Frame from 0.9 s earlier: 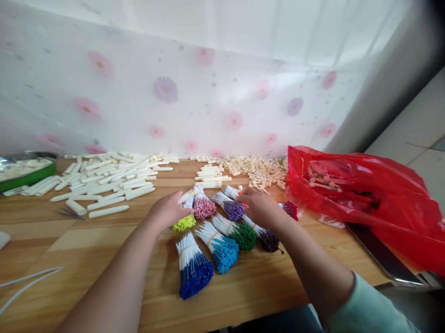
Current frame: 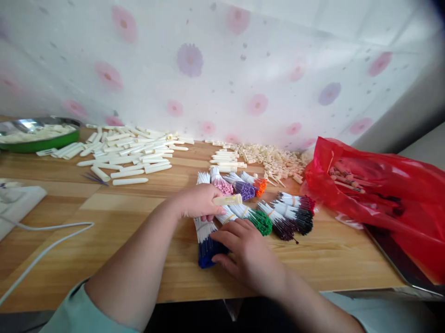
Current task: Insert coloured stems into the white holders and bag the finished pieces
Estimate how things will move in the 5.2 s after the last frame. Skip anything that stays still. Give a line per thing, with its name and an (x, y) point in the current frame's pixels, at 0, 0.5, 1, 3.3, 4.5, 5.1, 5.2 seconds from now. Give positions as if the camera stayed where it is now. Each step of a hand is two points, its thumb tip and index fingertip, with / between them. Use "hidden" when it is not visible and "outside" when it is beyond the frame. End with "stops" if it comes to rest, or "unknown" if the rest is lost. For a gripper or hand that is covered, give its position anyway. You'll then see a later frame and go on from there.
white slotted holder tube: (227, 200) (225, 208) (225, 208) (238, 202) (247, 186) stops
dark blue stem: hidden hidden (214, 249) hidden (254, 184) hidden hidden
left hand: (225, 213)/(219, 213) (221, 223)/(217, 221) (220, 222)/(217, 221) (249, 199)/(248, 198) (240, 189)/(240, 179) stops
right hand: (214, 258)/(210, 242) (215, 252)/(208, 253) (221, 251)/(215, 256) unknown

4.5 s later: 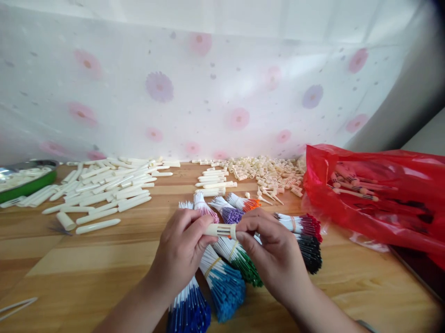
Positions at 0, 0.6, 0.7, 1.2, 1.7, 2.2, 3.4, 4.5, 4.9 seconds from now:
white slotted holder tube: (220, 230) (220, 230) (219, 228) (216, 232) (225, 253) (221, 253) (212, 248) (217, 232) (218, 232)
light blue stem: hidden hidden hidden hidden (243, 278) (242, 252) hidden (231, 236) (225, 234)
left hand: (214, 234)/(215, 219) (215, 233)/(214, 221) (214, 232)/(214, 220) (217, 244)/(216, 238) (215, 267)/(218, 268) (229, 269)/(217, 274) (224, 248)/(228, 239) (213, 239)/(219, 220) (214, 236)/(216, 218)
right hand: (241, 232)/(238, 243) (235, 229)/(239, 236) (236, 231)/(238, 237) (241, 277)/(236, 275) (255, 278)/(254, 286) (244, 263)/(235, 266) unknown

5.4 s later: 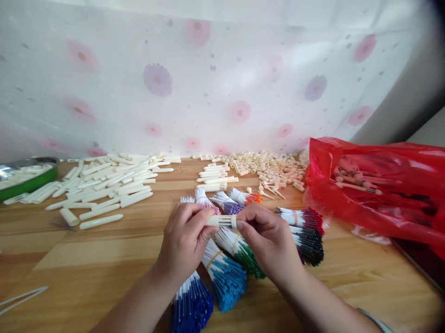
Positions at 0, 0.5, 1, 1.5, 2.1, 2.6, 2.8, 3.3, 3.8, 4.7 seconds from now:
white slotted holder tube: (221, 221) (218, 214) (239, 264) (235, 257) (200, 222) (202, 227) (208, 233) (215, 240) (220, 237) (221, 223)
green stem: hidden hidden (254, 251) (283, 248) (226, 223) (262, 222) (294, 271) (252, 265) (236, 244) (228, 224)
left hand: (217, 225)/(216, 211) (214, 219)/(215, 215) (229, 253)/(238, 255) (228, 253)/(233, 253) (220, 232)/(218, 244) (216, 223)/(215, 226) (222, 229)/(220, 232) (228, 235)/(225, 241) (230, 239)/(226, 235) (219, 228)/(218, 217)
right hand: (238, 221)/(237, 230) (251, 215)/(245, 214) (260, 257)/(256, 256) (298, 249)/(298, 258) (231, 225)/(228, 220) (291, 224)/(287, 223) (331, 287)/(333, 284) (269, 280)/(258, 284) (247, 253)/(236, 250) (242, 226)/(236, 231)

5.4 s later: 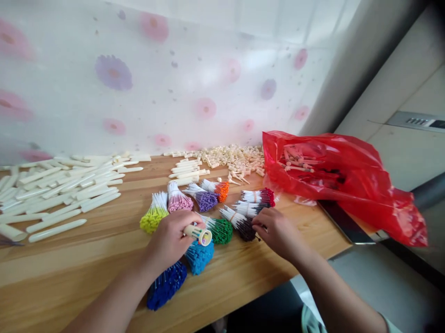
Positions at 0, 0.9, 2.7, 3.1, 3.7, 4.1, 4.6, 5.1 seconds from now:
white slotted holder tube: (197, 234) (244, 248) (180, 223) (185, 227) (188, 212) (191, 212) (189, 206) (189, 207)
dark brown stem: hidden (240, 219) hidden (202, 225) (197, 211) (195, 210) hidden hidden
left hand: (193, 228)/(201, 231) (229, 237)/(236, 235) (194, 212)/(195, 214) (198, 214)/(200, 217) (192, 218)/(196, 202) (191, 217)/(193, 206) (188, 211)/(183, 199) (188, 211)/(184, 201)
right hand: (255, 224)/(253, 228) (248, 221)/(246, 221) unknown

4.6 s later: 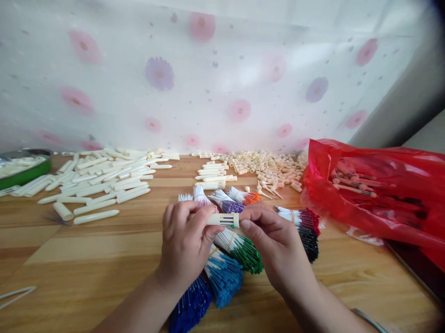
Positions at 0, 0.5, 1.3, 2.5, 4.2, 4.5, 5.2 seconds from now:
white slotted holder tube: (223, 220) (223, 221) (215, 209) (318, 281) (215, 243) (219, 241) (224, 228)
black stem: hidden hidden hidden (303, 231) hidden (277, 277) (241, 234)
left hand: (222, 225)/(215, 208) (221, 225)/(216, 210) (212, 215)/(211, 209) (298, 269)/(307, 254) (238, 234)/(233, 230) (238, 235)/(232, 230) (223, 238)/(226, 218)
right hand: (243, 221)/(240, 228) (239, 223)/(240, 227) (301, 201)/(293, 200) (319, 238)/(312, 237) unknown

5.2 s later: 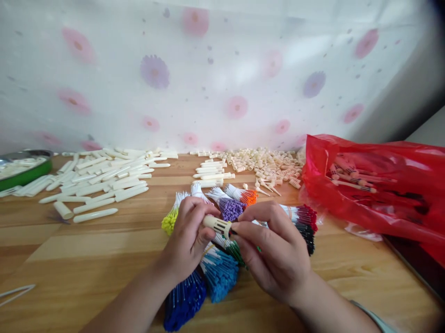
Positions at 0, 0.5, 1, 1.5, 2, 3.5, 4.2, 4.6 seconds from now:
white slotted holder tube: (217, 225) (219, 223) (216, 221) (211, 213) (220, 231) (41, 212) (213, 202) (217, 229)
black stem: (232, 230) (226, 224) hidden hidden hidden hidden hidden hidden
purple-grey tweezers: (57, 219) (57, 219) (57, 219) (57, 219) (57, 219) (39, 238) (236, 222) (333, 238)
left hand: (214, 235)/(220, 216) (219, 227)/(215, 215) (217, 225)/(213, 216) (205, 220)/(211, 225) (230, 242)/(219, 244) (73, 210)/(39, 227) (236, 214)/(231, 223) (230, 225)/(223, 234)
right hand: (242, 238)/(233, 234) (242, 225)/(238, 226) (238, 227)/(230, 227) (313, 187)/(310, 182) (239, 274)/(231, 242) (273, 263)/(262, 258) (237, 210)/(227, 200) (279, 241)/(284, 224)

